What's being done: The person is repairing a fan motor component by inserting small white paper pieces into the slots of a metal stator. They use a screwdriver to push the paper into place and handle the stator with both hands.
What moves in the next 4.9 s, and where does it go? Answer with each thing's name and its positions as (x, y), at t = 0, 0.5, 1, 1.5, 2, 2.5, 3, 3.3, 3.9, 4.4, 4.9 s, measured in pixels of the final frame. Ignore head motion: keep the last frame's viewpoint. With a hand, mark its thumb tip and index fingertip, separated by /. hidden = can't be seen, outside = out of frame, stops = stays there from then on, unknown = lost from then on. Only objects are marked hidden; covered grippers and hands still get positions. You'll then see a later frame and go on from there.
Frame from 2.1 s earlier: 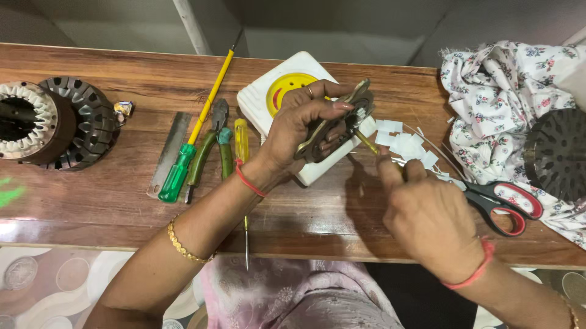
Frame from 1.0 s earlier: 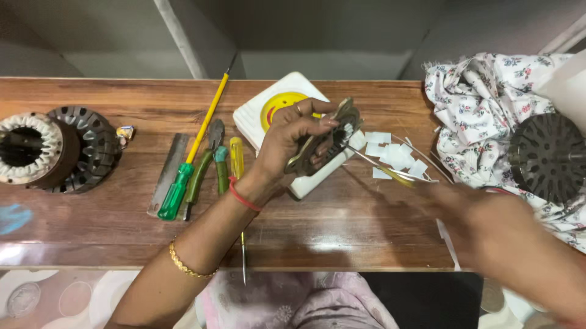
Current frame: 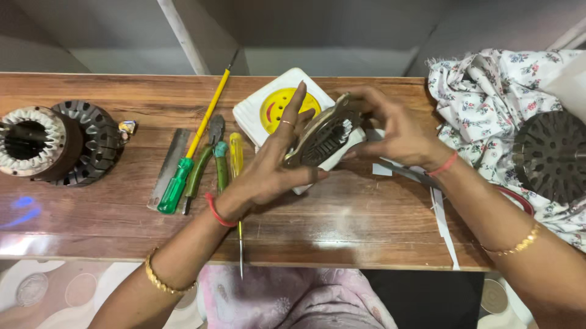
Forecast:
yellow tester screwdriver: (426, 137) (441, 147) stops
left hand: (322, 178)/(301, 85) (325, 174)/(315, 95) (325, 165)/(329, 125) (319, 162)/(326, 146) (318, 163)/(323, 145) (315, 164)/(320, 149) (314, 165)/(320, 142) (311, 164)/(312, 158) (317, 166)/(316, 132) (318, 164)/(314, 155) (316, 166)/(313, 156)
right hand: (350, 156)/(339, 98) (348, 148)/(342, 113) (348, 150)/(341, 110) (348, 151)/(347, 109) (348, 150)/(350, 110) (350, 146)/(353, 113) (343, 151)/(342, 102) (347, 153)/(351, 103) (368, 140)/(355, 89) (345, 148)/(347, 102) (350, 140)/(347, 95)

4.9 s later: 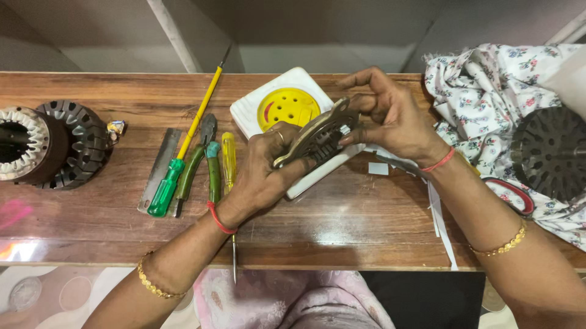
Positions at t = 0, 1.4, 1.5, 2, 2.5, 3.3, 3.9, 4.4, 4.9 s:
left hand: (308, 164)/(306, 154) (307, 163)/(300, 153) (309, 162)/(299, 154) (311, 163)/(298, 157) (312, 166)/(311, 132) (310, 160)/(326, 109) (308, 164)/(330, 109) stops
right hand: (344, 137)/(342, 89) (344, 127)/(357, 93) (346, 131)/(352, 87) (338, 135)/(350, 87) (343, 135)/(354, 78) (350, 131)/(375, 106) (348, 132)/(372, 112) (353, 132)/(377, 110) (352, 130)/(385, 102)

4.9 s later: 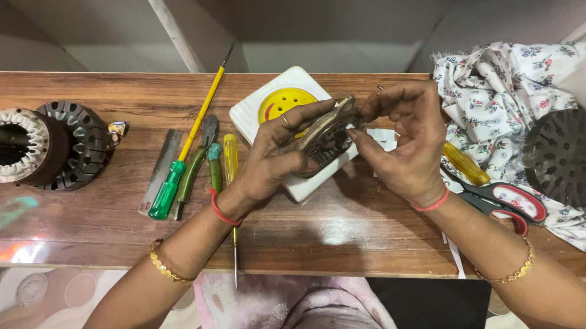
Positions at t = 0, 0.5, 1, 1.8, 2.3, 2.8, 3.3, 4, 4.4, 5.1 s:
metal stator with two mounting ears: (328, 134) (329, 135) (325, 136) (327, 138) (315, 135) stops
small white paper piece: (380, 171) (380, 171) (380, 171) (380, 171) (380, 171) (379, 182) (406, 238) (396, 251) stops
left hand: (308, 166)/(331, 107) (307, 168)/(332, 112) (305, 163)/(329, 121) (309, 170)/(335, 115) (346, 226)/(354, 208) (385, 229)/(372, 185) (384, 278)/(392, 248) (392, 263)/(376, 224) (367, 204)/(374, 197) (378, 241)/(382, 214)
right hand: (354, 130)/(387, 102) (353, 130)/(357, 105) (354, 128)/(355, 107) (377, 103)/(373, 90) (390, 160)/(388, 153) (384, 145)/(382, 136) (379, 141)/(375, 131) (376, 145)/(376, 134) (411, 248)/(415, 218) (390, 188)/(375, 138)

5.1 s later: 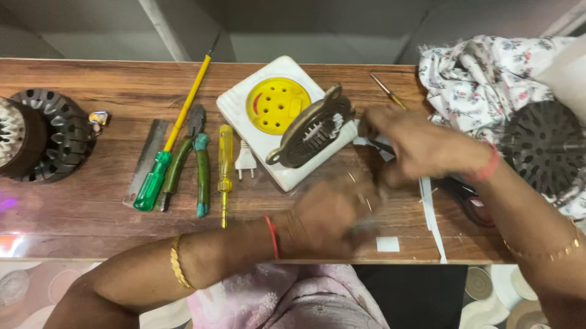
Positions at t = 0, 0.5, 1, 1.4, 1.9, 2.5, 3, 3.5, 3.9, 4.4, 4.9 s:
white and yellow extension box: (279, 113) (279, 113) (279, 113) (279, 113) (279, 113) (270, 111) stops
small white paper piece: (387, 244) (387, 244) (382, 216) (377, 195) (372, 170) (365, 173) stops
left hand: (370, 236)/(374, 209) (376, 207)/(352, 199) (373, 290)/(399, 243) (368, 228)/(380, 198) (371, 201)/(366, 160) (362, 186)/(357, 149) (361, 187)/(357, 147) (363, 194)/(356, 154) (364, 193)/(358, 154) (364, 192)/(357, 155) (362, 190)/(359, 151)
right hand: (382, 184)/(368, 134) (370, 147)/(392, 79) (384, 111)/(386, 92) (381, 124)/(379, 107) (379, 148)/(383, 132) (377, 151)/(382, 133) (378, 144)/(386, 138) (352, 94)/(325, 78) (370, 122)/(347, 117) (362, 125)/(364, 110) (372, 129)/(374, 121)

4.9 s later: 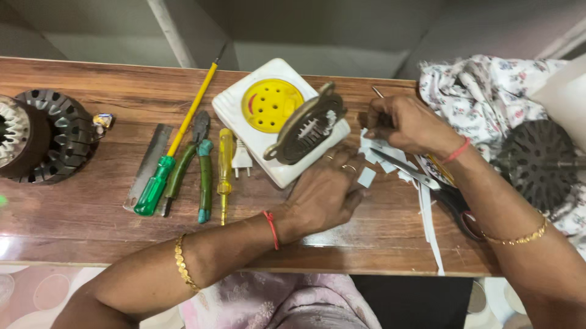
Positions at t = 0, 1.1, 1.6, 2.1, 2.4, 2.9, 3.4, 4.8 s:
left hand: (362, 195)/(361, 157) (372, 155)/(376, 157) (376, 158)/(375, 161) (372, 157)/(370, 161) (377, 156)/(371, 161) (378, 163)/(365, 165) (364, 157)/(360, 155) (370, 145)/(368, 141)
right hand: (373, 136)/(376, 129) (381, 158)/(382, 153) (381, 157)/(382, 154) (380, 160)/(382, 159) (377, 157)/(378, 156) (384, 159)/(382, 156) (390, 163)/(383, 153) (378, 136)/(379, 139)

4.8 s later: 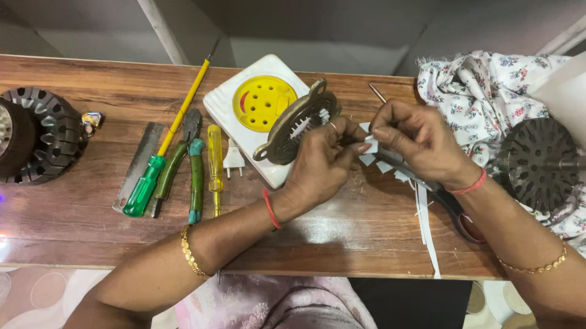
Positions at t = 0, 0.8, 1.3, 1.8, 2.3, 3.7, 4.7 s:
red and black scissors: (439, 192) (439, 192) (439, 192) (439, 192) (439, 192) (397, 164) (466, 192)
small white paper piece: (371, 144) (371, 144) (368, 144) (366, 145) (370, 142) hidden (360, 179)
left hand: (366, 145)/(364, 140) (364, 146)/(368, 143) (357, 147)/(360, 147) (355, 145)/(356, 144) (363, 141)/(357, 144) (347, 208)/(347, 199) (346, 209)/(359, 188)
right hand: (374, 135)/(375, 138) (374, 154)/(383, 155) (368, 152)/(380, 151) (370, 156)/(377, 153) (373, 150)/(380, 148) (399, 174)/(393, 144) (394, 182)/(387, 176)

